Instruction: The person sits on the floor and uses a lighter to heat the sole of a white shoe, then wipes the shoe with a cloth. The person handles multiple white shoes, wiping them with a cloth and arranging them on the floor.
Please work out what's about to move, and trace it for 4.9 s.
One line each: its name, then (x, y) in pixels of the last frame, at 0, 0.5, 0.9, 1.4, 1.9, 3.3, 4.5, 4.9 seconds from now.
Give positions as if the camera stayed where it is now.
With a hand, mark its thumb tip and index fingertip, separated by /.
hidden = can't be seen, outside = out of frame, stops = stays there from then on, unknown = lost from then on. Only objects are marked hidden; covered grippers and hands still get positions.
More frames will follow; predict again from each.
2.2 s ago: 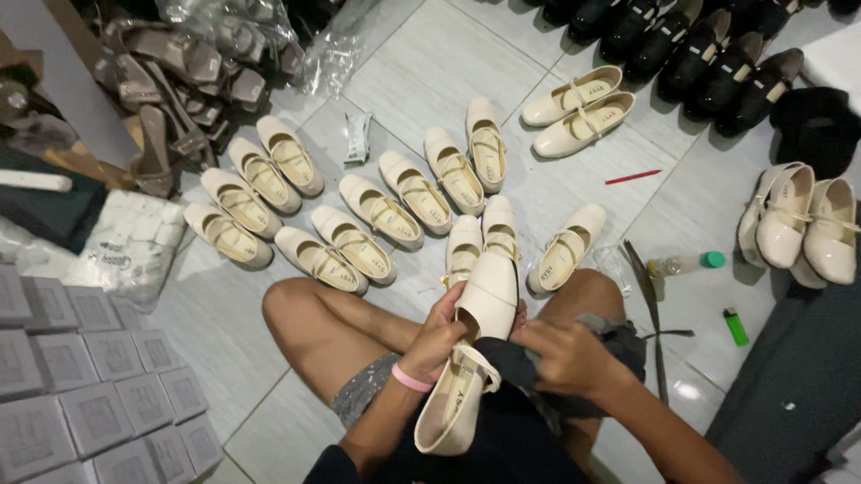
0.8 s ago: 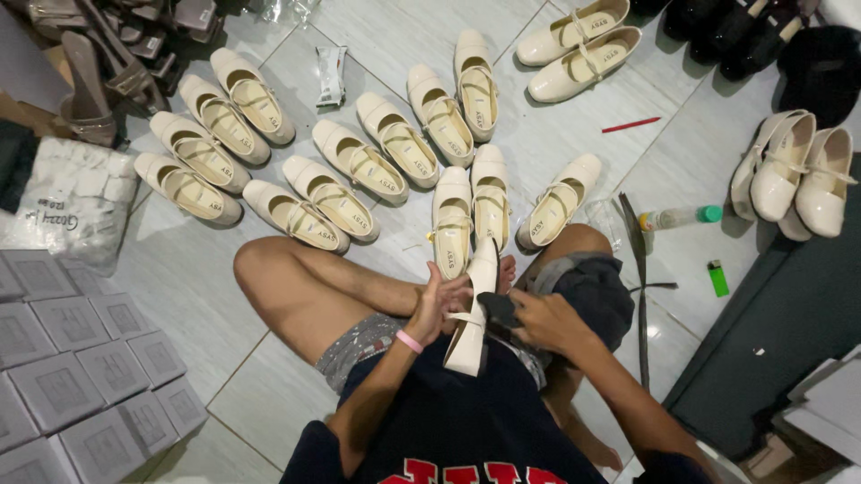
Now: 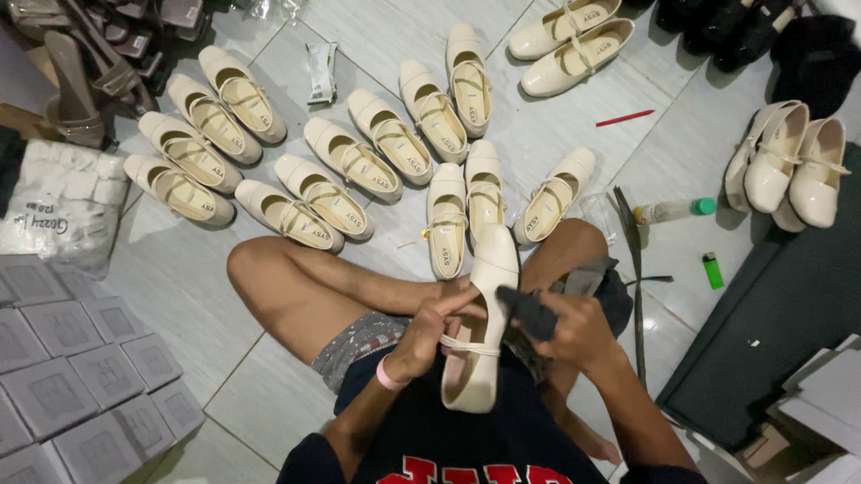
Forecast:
cream Mary Jane shoe: (480, 320) (480, 328) (475, 327) (462, 334) (460, 337) (485, 292) (475, 248) (462, 253)
dark gray cloth: (568, 304) (559, 328) (556, 327) (544, 322) (539, 322) (563, 320) (544, 308) (535, 316)
left hand: (426, 317)/(479, 288) (406, 296)/(490, 297) (433, 336)/(506, 293) (442, 336)/(496, 290) (443, 338)/(494, 286) (436, 260)/(483, 269) (391, 303)/(459, 244) (424, 348)/(455, 254)
right hand: (516, 332)/(539, 322) (481, 377)/(495, 336) (495, 358)/(509, 331) (542, 348)/(547, 329) (543, 349)/(547, 328) (513, 320)/(526, 303) (507, 269)/(528, 247) (512, 267)/(525, 258)

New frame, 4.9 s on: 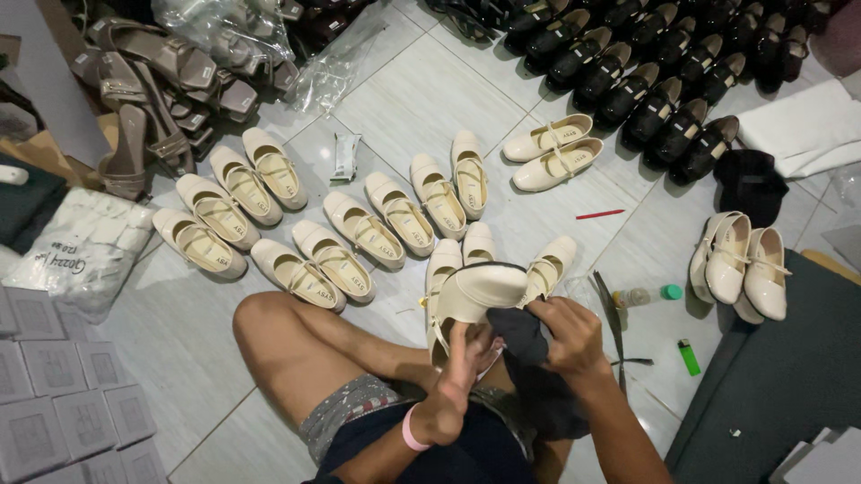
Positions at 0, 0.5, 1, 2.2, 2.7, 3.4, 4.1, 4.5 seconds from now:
cream Mary Jane shoe: (476, 304) (476, 320) (478, 322) (469, 340) (448, 339) (449, 344) (407, 349) (401, 365)
left hand: (442, 385)/(467, 307) (491, 433)/(481, 326) (502, 432)/(484, 328) (412, 339)/(471, 324) (391, 351)/(476, 332) (380, 353)/(483, 326) (472, 454)/(504, 362) (503, 460)/(495, 378)
right hand: (517, 323)/(530, 314) (500, 338)/(543, 311) (504, 337)/(535, 323) (480, 374)/(504, 369) (511, 370)/(519, 365) (506, 381)/(532, 373) (515, 376)/(535, 367) (475, 395)/(503, 379)

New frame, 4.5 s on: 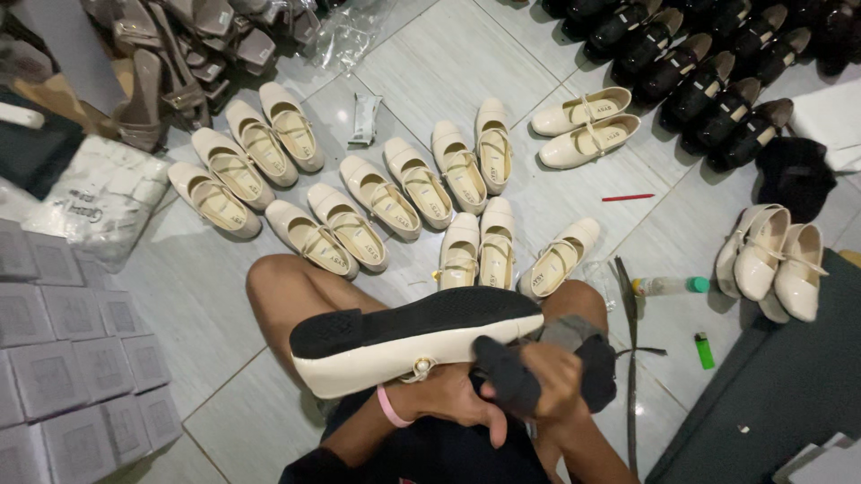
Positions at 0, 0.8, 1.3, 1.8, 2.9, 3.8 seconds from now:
cream Mary Jane shoe: (414, 342) (485, 283) (532, 320) (539, 332) (535, 368) (540, 291)
dark gray cloth: (549, 366) (581, 355) (630, 355) (627, 355) (637, 357) (654, 360)
small clear bottle with green cap: (671, 285) (671, 285) (671, 285) (686, 294) (754, 356) (691, 301)
left hand: (511, 441)/(509, 361) (445, 301)/(509, 273) (464, 276)/(542, 279) (452, 305)/(537, 298) (533, 384)/(535, 364) (534, 309)/(526, 302)
right hand: (488, 376)/(517, 362) (607, 337)/(608, 335) (682, 289)/(716, 295) (690, 291)/(703, 304) (764, 363)/(746, 336) (654, 349)/(669, 345)

